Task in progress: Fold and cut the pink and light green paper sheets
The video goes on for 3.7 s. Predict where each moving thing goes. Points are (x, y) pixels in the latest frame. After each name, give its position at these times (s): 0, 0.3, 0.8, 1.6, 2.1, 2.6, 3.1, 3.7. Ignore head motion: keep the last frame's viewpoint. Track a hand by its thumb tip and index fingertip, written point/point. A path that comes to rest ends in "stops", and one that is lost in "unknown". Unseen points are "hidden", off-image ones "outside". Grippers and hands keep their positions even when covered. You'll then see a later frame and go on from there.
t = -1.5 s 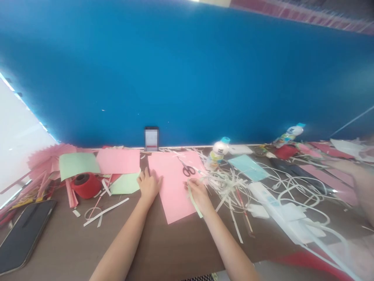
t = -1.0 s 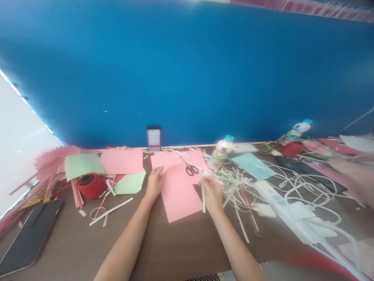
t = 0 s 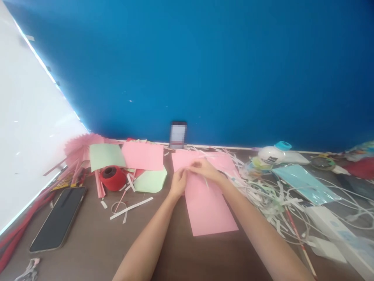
light green paper strip: (205, 180) (205, 180) (205, 181) (208, 184) (194, 170) stops
left hand: (187, 169)/(193, 169) (188, 170)/(193, 169) (187, 171)/(193, 169) (186, 169)/(191, 173) (184, 168)/(189, 173) (184, 169)/(186, 175) unknown
right hand: (189, 168)/(189, 169) (189, 168)/(189, 170) (189, 168)/(190, 170) (189, 168)/(189, 170) (194, 169)/(196, 170) (197, 167)/(198, 170) (195, 168)/(195, 171) (194, 166)/(195, 169)

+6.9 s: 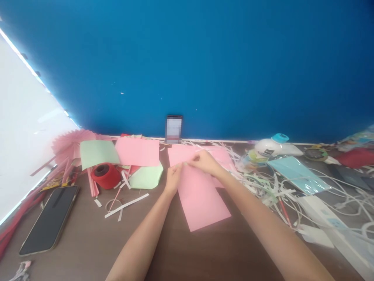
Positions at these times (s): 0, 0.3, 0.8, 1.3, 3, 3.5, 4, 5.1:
pink paper sheet: (200, 197) (201, 194) (198, 194) (200, 194) (201, 195) (202, 199) (208, 218) (223, 197)
light green paper strip: hidden hidden (195, 161) (195, 161) (195, 161) (196, 162) (192, 170) (187, 162)
light green paper strip: hidden hidden (241, 203) (241, 203) (241, 203) (241, 203) hidden (246, 208)
right hand: (189, 162)/(191, 166) (191, 163)/(189, 161) (202, 158)/(203, 158) (203, 158)/(205, 162) (202, 159)/(205, 154) (208, 162)/(209, 160) (196, 169)/(196, 171) (238, 188)/(239, 191)

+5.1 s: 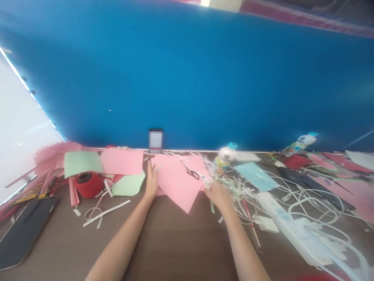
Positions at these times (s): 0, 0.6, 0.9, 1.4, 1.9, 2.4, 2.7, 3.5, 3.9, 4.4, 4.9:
pink paper sheet: (179, 183) (180, 176) stops
light green paper strip: (212, 203) (209, 197) (186, 187) (183, 182) (196, 171) (196, 171) (196, 171) (196, 173) (194, 176) (192, 179) (189, 183)
left hand: (157, 170)/(148, 160) (171, 181)/(176, 179) (179, 182)/(180, 182) (180, 184)/(182, 180) (182, 186)/(184, 189) (182, 186)/(182, 189) (181, 187)/(182, 189) (181, 186)/(181, 188) (181, 189)/(184, 190) (181, 192)/(186, 192) (176, 187)/(176, 188)
right hand: (208, 188)/(210, 191) (205, 188)/(204, 193) (191, 186)/(190, 189) (184, 187)/(179, 183) (188, 188)/(182, 181) (186, 188)/(182, 181) (186, 188)/(182, 181) (185, 189)/(181, 183) (186, 189)/(182, 187) (187, 190)/(182, 190) (222, 182)/(219, 182)

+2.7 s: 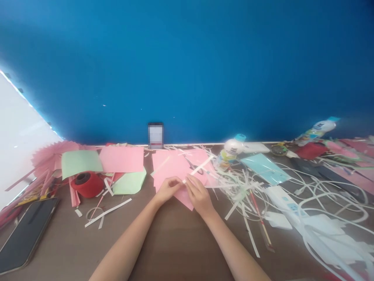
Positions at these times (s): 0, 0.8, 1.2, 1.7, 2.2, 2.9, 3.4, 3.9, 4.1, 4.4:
pink paper sheet: (178, 174) (178, 174) (178, 174) (178, 174) (178, 174) (178, 174) (184, 182) (187, 191) (212, 208) (203, 210)
light green paper strip: (162, 164) (162, 164) (162, 164) (162, 164) (162, 164) (162, 164) (162, 166) (153, 187) (204, 236) (202, 241)
light green paper strip: (199, 167) (199, 169) (197, 172) (194, 176) (192, 179) (187, 187) (218, 199) (222, 204) (218, 206) (212, 199)
left hand: (184, 184)/(184, 186) (183, 183)/(184, 185) (183, 186)/(187, 187) (184, 189)/(189, 189) (178, 184)/(178, 186) (180, 188)/(179, 191) (189, 199)/(193, 197) (194, 176)/(193, 172) (188, 176)/(188, 177) (179, 176)/(181, 175)
right hand: (189, 186)/(184, 178) (188, 186)/(183, 180) (189, 186)/(184, 184) (190, 188)/(184, 187) (228, 177)/(224, 177) (193, 187)/(189, 178) (230, 173)/(227, 175) (214, 176)/(211, 176) (204, 179)/(202, 178) (185, 180)/(185, 183)

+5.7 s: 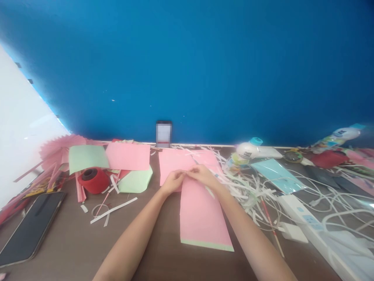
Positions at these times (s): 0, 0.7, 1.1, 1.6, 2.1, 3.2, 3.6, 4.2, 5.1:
pink paper sheet: (202, 211) (199, 207) (200, 208) (200, 209) (199, 209) (196, 208) (196, 207) stops
light green paper strip: (207, 245) (202, 240) (202, 242) (201, 243) (200, 243) (199, 241) (199, 239) (198, 242) (196, 239)
light green paper strip: (209, 190) (193, 174) stops
right hand: (186, 172)/(188, 176) (196, 175)/(197, 176) (198, 173)/(198, 174) (197, 174)/(196, 175) (197, 174)/(199, 178) (204, 175)/(204, 175) (209, 176)/(209, 175) (207, 176)/(208, 179) (209, 176)/(208, 174)

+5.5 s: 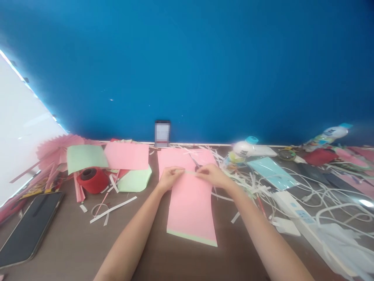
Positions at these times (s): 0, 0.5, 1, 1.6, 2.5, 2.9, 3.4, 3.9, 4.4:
pink paper sheet: (192, 205) (189, 202) (184, 188) (177, 167) (182, 170) (182, 169) (179, 175) (183, 173) (183, 174)
light green paper strip: (192, 238) (188, 234) (193, 215) (198, 174) (207, 177) (208, 171) (201, 170) (205, 172) (204, 173)
light green paper strip: (191, 173) (191, 170) (176, 159) (156, 161) (157, 165) (157, 166) (158, 177) (161, 170) (161, 170)
left hand: (183, 170)/(184, 170) (177, 168)/(179, 167) (166, 161)/(170, 159) (154, 167)/(155, 157) (158, 181)/(159, 176) (158, 179)/(159, 178) (162, 185)/(163, 177) (162, 189)/(167, 183) (165, 190)/(166, 189)
right hand: (196, 173)/(197, 177) (209, 171)/(205, 174) (232, 203)/(231, 209) (194, 192)/(186, 185) (206, 185)/(204, 181) (208, 181)/(205, 180) (201, 187)/(198, 189) (205, 187)/(199, 187) (202, 191)/(199, 194)

